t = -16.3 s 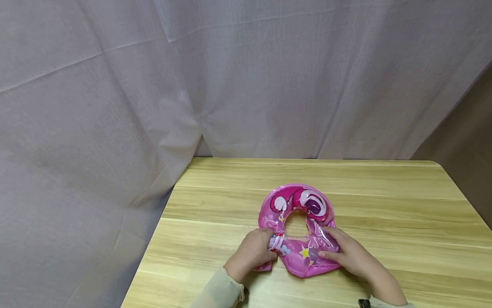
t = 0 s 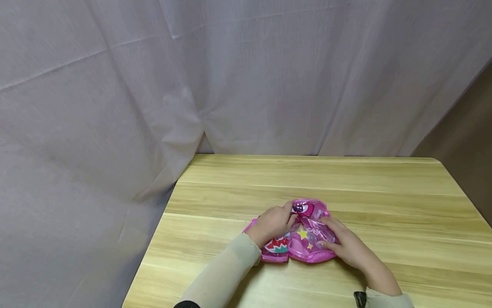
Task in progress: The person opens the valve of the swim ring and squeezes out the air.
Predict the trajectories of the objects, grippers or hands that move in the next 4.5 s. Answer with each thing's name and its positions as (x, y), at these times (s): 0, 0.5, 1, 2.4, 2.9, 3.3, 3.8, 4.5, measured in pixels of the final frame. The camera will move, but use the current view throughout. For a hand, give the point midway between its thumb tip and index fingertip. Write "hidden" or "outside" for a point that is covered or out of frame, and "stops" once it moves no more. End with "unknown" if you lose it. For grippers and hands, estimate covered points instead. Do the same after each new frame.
left hand: (302, 212) (297, 217) (296, 217) (311, 225) stops

